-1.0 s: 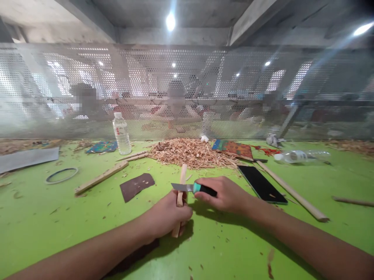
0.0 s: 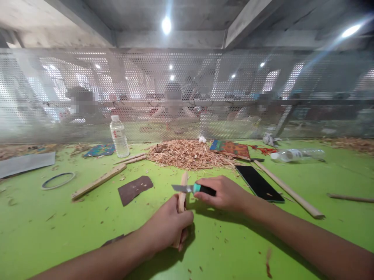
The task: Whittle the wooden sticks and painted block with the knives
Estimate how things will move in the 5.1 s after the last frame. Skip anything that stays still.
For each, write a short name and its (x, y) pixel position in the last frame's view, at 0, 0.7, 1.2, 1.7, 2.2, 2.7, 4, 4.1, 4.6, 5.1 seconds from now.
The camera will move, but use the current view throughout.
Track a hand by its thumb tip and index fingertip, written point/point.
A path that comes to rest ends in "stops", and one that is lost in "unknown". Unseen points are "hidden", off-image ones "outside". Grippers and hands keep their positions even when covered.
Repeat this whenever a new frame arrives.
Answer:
black and teal utility knife: (199, 188) (207, 173) (200, 190) (216, 160) (198, 191) (207, 173) (214, 167) (211, 169) (205, 185) (200, 184)
left hand: (193, 220)/(192, 213) (190, 207)/(185, 206) (191, 207)/(187, 208) (189, 205)/(183, 206) (187, 206)/(182, 206) (189, 208)/(185, 205) (192, 218)/(190, 210) (191, 216)/(189, 209) (192, 215)/(191, 206) (189, 213)/(189, 207)
right hand: (196, 191)/(202, 193) (201, 179)/(205, 183) (196, 200)/(202, 196) (212, 163)/(217, 169) (194, 197)/(203, 196) (203, 177)/(210, 182) (208, 169)/(212, 176) (206, 173)/(211, 180) (200, 192)/(206, 194) (198, 184)/(208, 189)

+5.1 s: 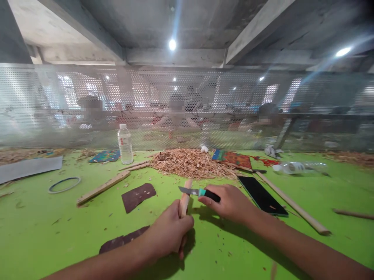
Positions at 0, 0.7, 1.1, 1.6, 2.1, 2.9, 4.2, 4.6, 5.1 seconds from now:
short flat wooden stick with a knot: (183, 214) (186, 218) (185, 216) (186, 214) (181, 208) (182, 211) (188, 211) (189, 205) (181, 194)
black and teal utility knife: (203, 193) (200, 211) (203, 197) (221, 172) (209, 187) (201, 206) (207, 194) (208, 189) (213, 187)
left hand: (192, 223)/(192, 217) (196, 228)/(197, 221) (193, 222)/(195, 218) (200, 220)/(192, 221) (196, 208)/(184, 207) (201, 211)/(188, 208) (208, 230)/(193, 207) (200, 207)/(195, 205) (196, 200)/(195, 195)
right hand: (201, 193)/(212, 199) (197, 218)/(206, 217) (198, 204)/(209, 205) (217, 174)/(218, 180) (206, 193)/(208, 191) (199, 214)/(196, 206) (205, 201)/(203, 196) (206, 195)/(204, 191) (203, 204)/(212, 201)

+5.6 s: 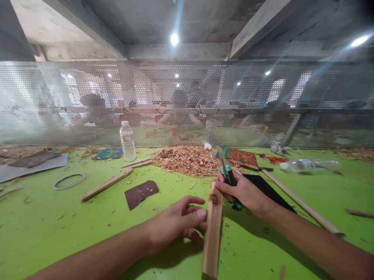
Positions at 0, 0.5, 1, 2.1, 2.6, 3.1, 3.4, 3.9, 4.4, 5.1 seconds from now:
short flat wooden stick with a knot: (213, 229) (200, 236) (186, 215) (181, 205) (178, 202) (180, 209) (181, 210) (179, 214) stops
black and teal utility knife: (228, 174) (227, 178) (210, 192) (196, 191) (207, 178) (210, 180) (209, 183) (207, 191) (204, 199) (204, 199)
left hand: (206, 206)/(207, 205) (210, 242)/(214, 232) (210, 210)/(198, 215) (196, 189)/(187, 207) (193, 186)/(184, 203) (192, 186)/(194, 205) (196, 198)/(195, 201) (200, 194)/(190, 213) (205, 197)/(192, 211) (205, 198)/(192, 212)
right hand: (213, 181)/(222, 184) (210, 187)/(219, 189) (207, 200)/(213, 202) (194, 198)/(201, 198) (203, 184)/(209, 189) (206, 186)/(212, 190) (206, 190)/(210, 191) (204, 201)/(202, 194) (202, 208)/(198, 195) (204, 210)/(199, 196)

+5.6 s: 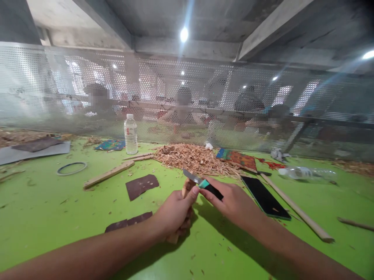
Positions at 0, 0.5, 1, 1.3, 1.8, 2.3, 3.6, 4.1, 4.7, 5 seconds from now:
black and teal utility knife: (205, 184) (204, 194) (207, 192) (205, 194) (207, 192) (206, 185) (207, 193) (213, 181) (211, 188) (211, 190)
left hand: (201, 183)/(190, 203) (204, 188)/(190, 204) (203, 186)/(190, 205) (205, 187)/(190, 204) (204, 186)/(192, 204) (199, 182)/(191, 203) (206, 188)/(192, 206) (204, 188)/(198, 201) (205, 188)/(195, 205) (206, 190)/(199, 204)
right hand: (202, 190)/(200, 181) (201, 202)/(197, 188) (203, 199)/(199, 190) (202, 202)/(197, 189) (204, 198)/(201, 191) (203, 190)/(203, 184) (203, 201)/(201, 192) (209, 187)/(207, 182) (207, 196)/(203, 189) (207, 196)/(204, 195)

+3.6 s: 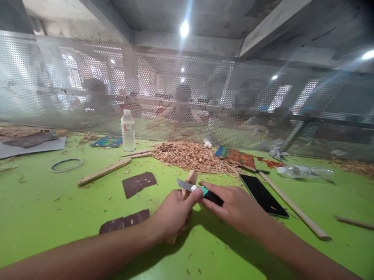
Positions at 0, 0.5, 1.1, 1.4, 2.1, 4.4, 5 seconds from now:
black and teal utility knife: (205, 191) (211, 179) (210, 187) (209, 188) (208, 192) (209, 179) (204, 197)
left hand: (204, 187)/(190, 205) (202, 187)/(196, 199) (204, 187)/(192, 204) (204, 189)/(197, 203) (208, 200)/(194, 209) (196, 185)/(189, 199) (204, 191)/(191, 214)
right hand: (201, 200)/(199, 190) (207, 185)/(206, 180) (205, 195)/(201, 188) (205, 195)/(202, 194) (204, 198)/(204, 202) (203, 185)/(205, 183) (201, 204)/(203, 205)

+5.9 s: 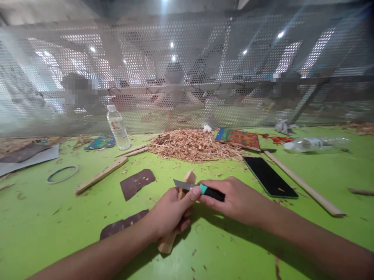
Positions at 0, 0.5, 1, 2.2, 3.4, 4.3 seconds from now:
black and teal utility knife: (204, 190) (204, 178) (204, 190) (207, 189) (211, 176) (207, 194)
left hand: (202, 186)/(189, 205) (199, 180)/(189, 200) (202, 186)/(189, 205) (205, 194)/(197, 204) unknown
right hand: (200, 197)/(204, 200) (201, 187)/(204, 180) (200, 200)/(204, 201) (203, 199)/(210, 201) (207, 180)/(211, 181) (204, 202)/(211, 204)

